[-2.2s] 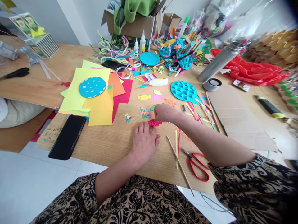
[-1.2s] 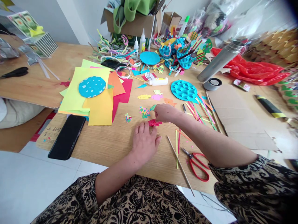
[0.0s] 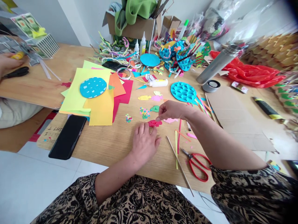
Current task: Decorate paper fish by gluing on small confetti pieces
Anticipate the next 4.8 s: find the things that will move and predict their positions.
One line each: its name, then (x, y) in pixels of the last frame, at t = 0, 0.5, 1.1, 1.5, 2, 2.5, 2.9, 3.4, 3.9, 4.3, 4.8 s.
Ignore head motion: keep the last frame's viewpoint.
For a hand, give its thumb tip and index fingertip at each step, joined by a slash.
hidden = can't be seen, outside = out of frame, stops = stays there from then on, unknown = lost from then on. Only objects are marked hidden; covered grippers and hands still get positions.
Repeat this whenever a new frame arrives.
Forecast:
thin wooden stick: (180, 166) (180, 166) (180, 166) (180, 166) (180, 166) (180, 166) (180, 166) (180, 166) (180, 166) (179, 167) (197, 164)
left hand: (159, 138)/(155, 128) (158, 137)/(155, 128) (147, 152)/(150, 146) (149, 161)/(151, 153) (150, 160)/(150, 154) (150, 159)/(152, 153) (148, 159)/(150, 154) (144, 146)/(147, 141) (146, 129)/(149, 125) (140, 115)/(143, 112) (124, 103)/(125, 99)
right hand: (156, 120)/(161, 118) (162, 124)/(172, 122) (164, 132)/(173, 134) (156, 148)/(157, 152) (152, 155)/(153, 159) (159, 149)/(162, 154) (167, 123)/(174, 128) (173, 121)/(179, 125) (188, 134)/(190, 139) (176, 152)/(177, 158) (188, 143)/(190, 148)

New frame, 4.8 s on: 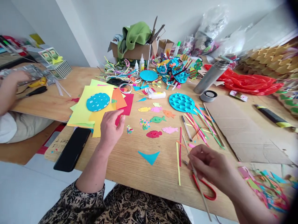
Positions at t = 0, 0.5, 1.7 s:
thin wooden stick: (196, 177) (243, 130) (187, 143)
left hand: (124, 116)/(125, 112) (129, 117)/(131, 118) (149, 146)/(151, 135)
right hand: (187, 154)/(190, 159) (220, 120)/(220, 118) (178, 132)/(172, 130)

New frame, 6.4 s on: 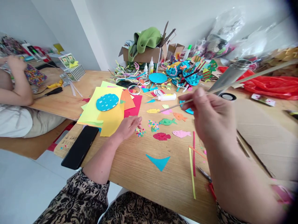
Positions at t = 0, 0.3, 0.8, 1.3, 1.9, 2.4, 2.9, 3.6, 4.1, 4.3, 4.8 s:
thin wooden stick: hidden (167, 108) (154, 117) (157, 116) (169, 114) (171, 118) (173, 117) (172, 119) stops
left hand: (142, 118)/(141, 126) (142, 128)/(139, 138) (141, 135)/(134, 144) (140, 132)/(135, 141) (154, 141)/(154, 145) stops

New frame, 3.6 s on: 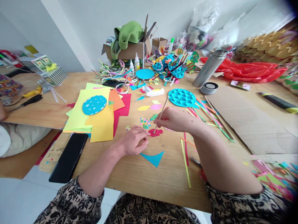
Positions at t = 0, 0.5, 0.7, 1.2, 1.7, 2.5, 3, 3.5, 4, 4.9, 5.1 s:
thin wooden stick: (161, 114) (161, 114) (161, 114) (162, 115) (161, 115) (160, 117) (160, 116) (159, 116) (159, 114) (169, 101) (169, 102)
left hand: (147, 141)/(147, 144) (147, 141)/(147, 143) (147, 141)/(147, 143) (147, 141)/(149, 143) (150, 142)/(153, 140) (151, 140)/(155, 139) (152, 139)/(155, 136) stops
right hand: (155, 121)/(160, 128) (156, 122)/(161, 128) (156, 122)/(162, 129) (156, 124)/(162, 130) (156, 124)/(163, 129) (156, 124)/(160, 127) (155, 124)/(162, 128) (156, 124)/(162, 127) (154, 121)/(161, 126) (158, 109)/(163, 118) (158, 110)/(164, 119)

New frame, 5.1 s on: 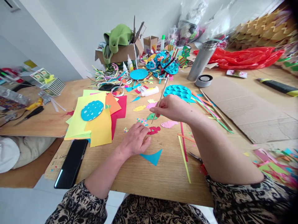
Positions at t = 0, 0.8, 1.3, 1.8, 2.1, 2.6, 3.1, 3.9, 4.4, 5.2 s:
thin wooden stick: (160, 100) (172, 90) (185, 92) (177, 89) (150, 104) (145, 109) (141, 115) (137, 115) (128, 114) (163, 108)
left hand: (149, 137)/(151, 135) (145, 138)/(145, 141) (141, 132)/(140, 135) (164, 160)/(152, 152) (168, 168)/(155, 156) (165, 159)/(153, 151) (159, 148)/(149, 140) (158, 147)/(150, 140) stops
right hand: (150, 109)/(158, 117) (154, 100)/(157, 109) (160, 99)/(162, 103) (149, 101)/(152, 102) (136, 114)/(138, 119) (135, 118)/(136, 122) (133, 121)/(134, 126) (127, 121)/(128, 126) (121, 120)/(127, 126) (151, 113)/(151, 120)

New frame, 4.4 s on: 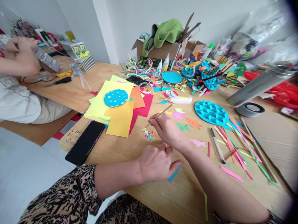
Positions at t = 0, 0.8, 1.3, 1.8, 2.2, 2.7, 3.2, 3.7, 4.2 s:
thin wooden stick: (159, 116) (209, 126) (206, 136) (205, 136) (203, 136) (201, 137) (197, 137) (197, 137) (206, 135)
left hand: (180, 163)/(168, 150) (179, 162)/(169, 148) (180, 160)/(169, 149) (180, 160)/(169, 149) (179, 160)/(168, 150) (178, 157)/(169, 150) (172, 149)/(171, 143) stops
right hand: (149, 120)/(152, 128) (191, 126)/(185, 132) (189, 136)/(184, 141) (188, 136)/(182, 141) (186, 137)/(182, 141) (185, 137)/(182, 143) (186, 137)/(183, 144) (186, 136)/(183, 143) (189, 134)/(184, 140)

